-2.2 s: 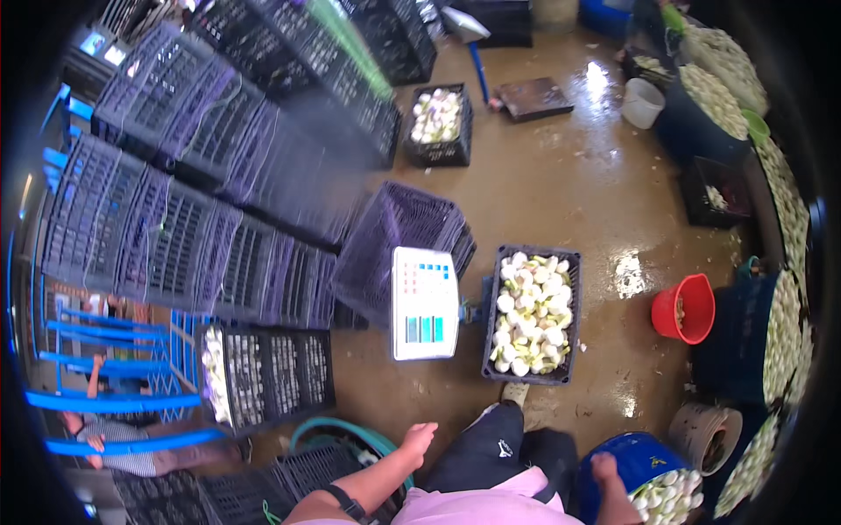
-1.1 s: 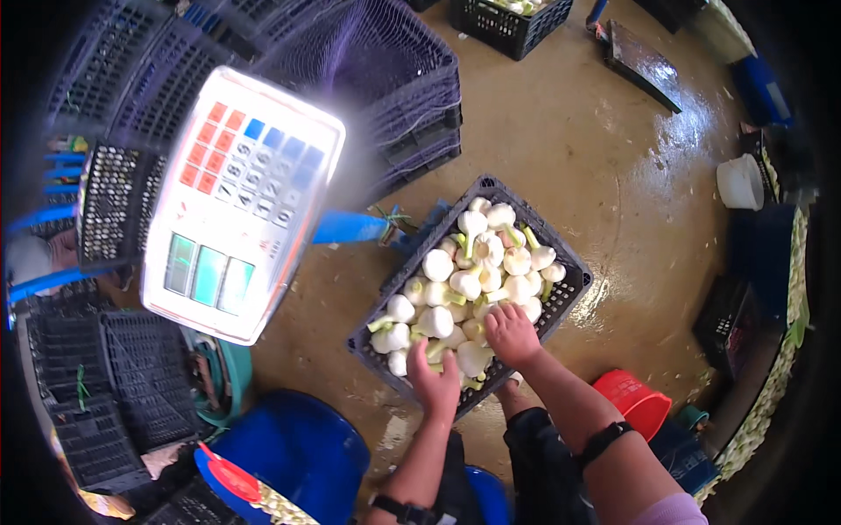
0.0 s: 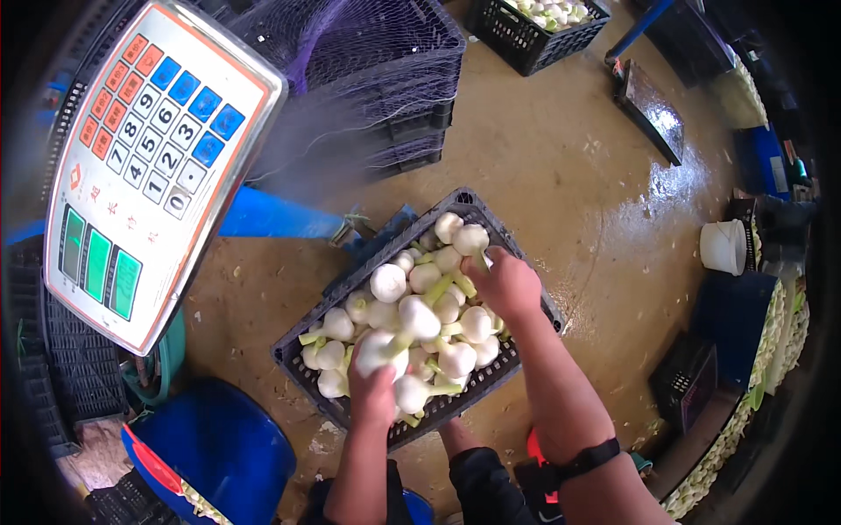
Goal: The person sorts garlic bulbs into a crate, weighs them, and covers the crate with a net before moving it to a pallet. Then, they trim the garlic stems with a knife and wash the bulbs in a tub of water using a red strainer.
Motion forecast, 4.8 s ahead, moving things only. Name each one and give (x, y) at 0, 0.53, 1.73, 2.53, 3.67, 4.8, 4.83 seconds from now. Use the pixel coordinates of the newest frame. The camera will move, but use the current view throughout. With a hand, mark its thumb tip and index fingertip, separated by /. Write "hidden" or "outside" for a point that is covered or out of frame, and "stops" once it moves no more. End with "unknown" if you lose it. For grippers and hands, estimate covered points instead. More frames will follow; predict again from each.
handful of white garlic bulbs: (381, 354) (393, 380) (367, 387) (426, 347) (451, 271) (407, 472) (402, 473)
handful of white garlic bulbs: hidden hidden hidden (490, 297) (514, 335) (498, 402) (498, 401)
left hand: (399, 355)/(387, 325) (406, 381)/(397, 366) (381, 388)/(362, 370) (431, 340)/(422, 332) (461, 280)/(436, 272) (405, 479)/(407, 464) (403, 481)/(403, 466)
right hand: (486, 265)/(494, 271) (457, 251)/(471, 241) (461, 289)/(465, 253) (492, 315)/(476, 279) (502, 345)/(507, 309) (487, 409)/(503, 356) (486, 404)/(508, 334)

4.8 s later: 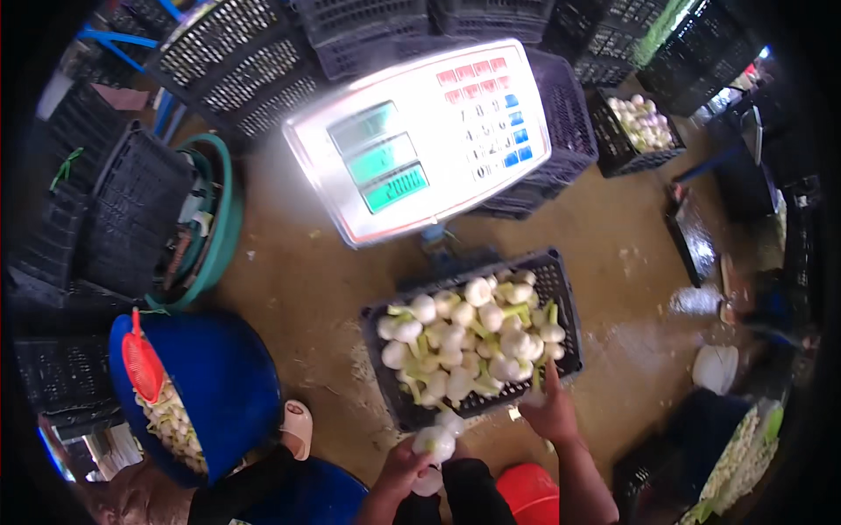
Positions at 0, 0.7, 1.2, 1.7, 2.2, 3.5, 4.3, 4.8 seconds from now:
handful of white garlic bulbs: (435, 445) (457, 381) (460, 350) (491, 333) (463, 337) (463, 377) (155, 429) hidden
handful of white garlic bulbs: (532, 404) (533, 354) (532, 359) (540, 325) (537, 345) (516, 390) (181, 417) hidden
left hand: (436, 450)/(435, 440) (456, 383)/(438, 359) (453, 340)/(454, 336) (514, 346)/(477, 329) (455, 331)/(451, 317) (458, 391)/(445, 371) (159, 449)/(157, 433) (317, 433)/(314, 426)
right hand: (524, 404)/(555, 357) (514, 355)/(530, 318) (526, 351)/(517, 338) (532, 316)/(519, 298) (528, 325)/(525, 300) (518, 396)/(525, 347) (170, 406)/(165, 384) (423, 392)/(431, 378)

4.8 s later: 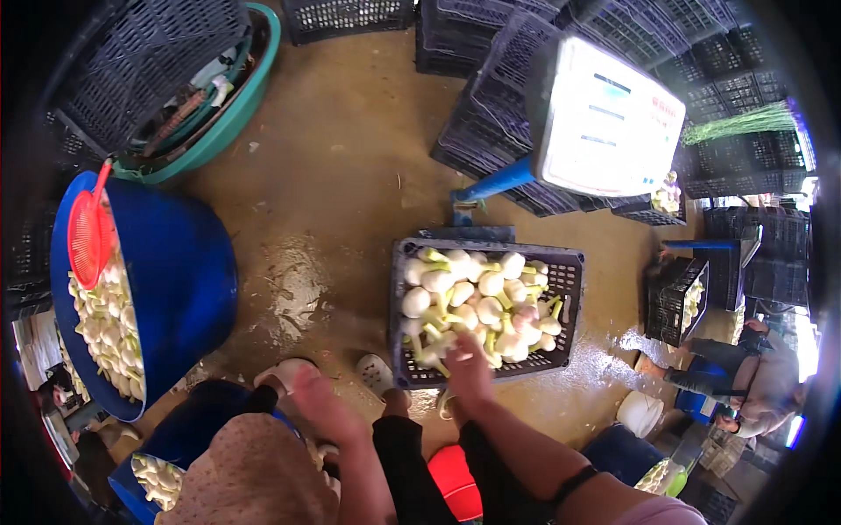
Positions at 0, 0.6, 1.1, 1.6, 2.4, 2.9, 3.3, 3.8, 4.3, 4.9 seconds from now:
white garlic bulb with green stem: hidden hidden hidden (476, 318) (499, 341) (466, 365) (450, 386) (463, 423) (441, 442) (439, 470)
round white garlic bulb: hidden hidden hidden hidden hidden hidden (473, 308) (556, 409) (551, 373) (440, 376)
small white garlic bulb with stem: hidden hidden hidden hidden hidden hidden hidden (559, 370) (560, 333) hidden
left hand: (311, 377)/(304, 366) (487, 312)/(477, 310) (453, 324)/(445, 323) (486, 332)/(471, 313) (487, 324)/(487, 318) (450, 353)/(453, 346) (436, 374)/(441, 370) (454, 419)/(451, 403) (430, 436)/(440, 425) (422, 466)/(427, 455)
right hand: (437, 349)/(445, 336) (527, 326)/(534, 313) (495, 313)/(507, 310) (527, 319)/(531, 315) (512, 348)/(519, 334) (506, 302)/(513, 280) (482, 316)/(481, 293) (575, 361)/(557, 374) (580, 321)/(562, 324) (429, 342)/(414, 346)

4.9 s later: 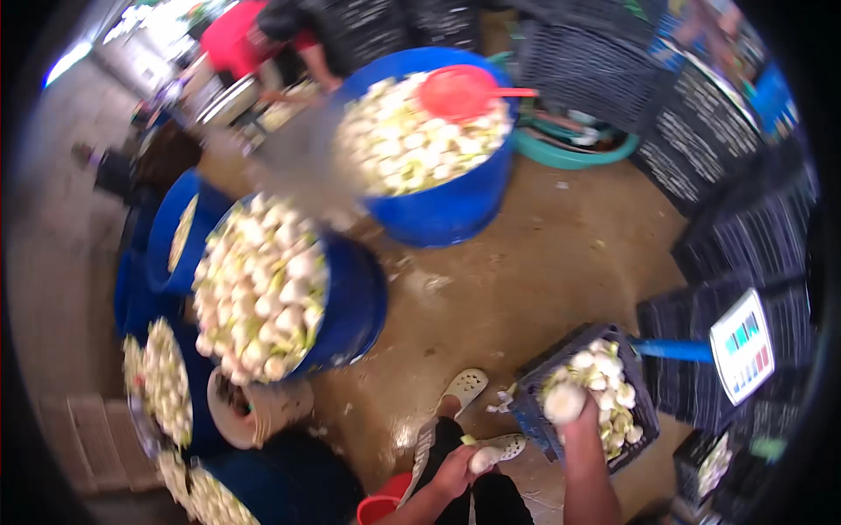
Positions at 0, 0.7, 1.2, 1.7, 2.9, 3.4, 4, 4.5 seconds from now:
knife with wooden handle: hidden (255, 403) (255, 403) (276, 392) (321, 424) (253, 421) (236, 414) (236, 414)
white garlic bulb with green stem: (482, 459) (375, 491) (350, 499) (301, 472) (276, 481) (289, 477) (269, 444) (304, 436)
left hand: (479, 446)/(487, 443) (362, 484)/(369, 480) (341, 497)/(344, 493) (297, 469)/(299, 464) (277, 477)/(271, 480) (284, 475)/(285, 472) (258, 445)/(271, 432) (283, 429)/(300, 425)
right hand: (584, 378)/(575, 372) (389, 420)/(394, 419) (265, 416)/(262, 411) (278, 387)/(279, 383) (330, 426)/(332, 420) (265, 422)/(265, 412) (259, 436)/(265, 418) (301, 437)/(309, 425)

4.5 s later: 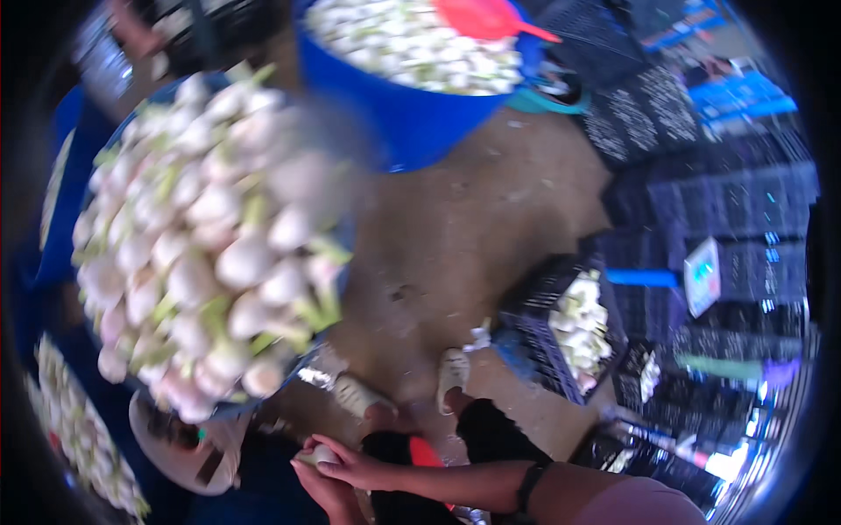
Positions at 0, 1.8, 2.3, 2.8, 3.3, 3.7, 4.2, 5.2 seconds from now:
pink-striped garlic bulb: hidden (647, 355) (633, 344) (621, 335) (605, 338) stops
left hand: (288, 460)/(307, 443) (522, 307)/(515, 315) (574, 348)/(581, 341) (606, 355)/(619, 336) (597, 335)/(594, 329) (592, 304)/(595, 290) (579, 357)/(586, 351) (580, 318)/(579, 310)
right hand: (324, 461)/(316, 437) (626, 249)/(606, 239) (579, 391)/(587, 382) (617, 365)/(619, 363) (606, 364)/(614, 360) (608, 358)/(612, 361) (615, 383)/(607, 382) (584, 400)/(575, 391)

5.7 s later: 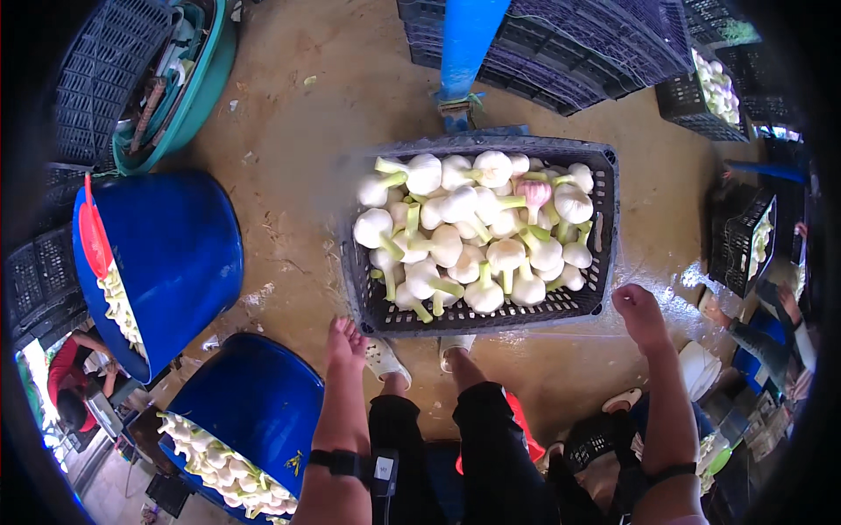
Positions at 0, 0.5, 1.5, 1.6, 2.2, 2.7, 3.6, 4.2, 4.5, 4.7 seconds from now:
purple mesh net with drawstring: (480, 328) (482, 327) (469, 260) (468, 259) (497, 189) (510, 194) (518, 208) stops
pink-striped garlic bulb: (534, 193) (534, 193) (534, 193) (534, 193) (534, 193) (534, 193) (537, 195) (552, 223) (540, 238) (520, 256)
left hand: (333, 314)/(344, 312) (363, 304)/(367, 309) (308, 156)/(322, 167) (315, 153)/(328, 164) (288, 125)/(291, 125) (365, 352)/(361, 344) (532, 186)/(531, 188) (479, 179)/(482, 184) (536, 230)/(529, 221) (482, 221)/(484, 226)
right hand: (617, 291)/(617, 297) (593, 291)/(599, 275) (603, 167)/(596, 173) (595, 164)/(588, 171) (661, 135)/(652, 138) (691, 312)/(690, 312) (525, 213)/(536, 215) (565, 244)/(559, 230) (549, 259)/(542, 244) (539, 274)/(530, 259)

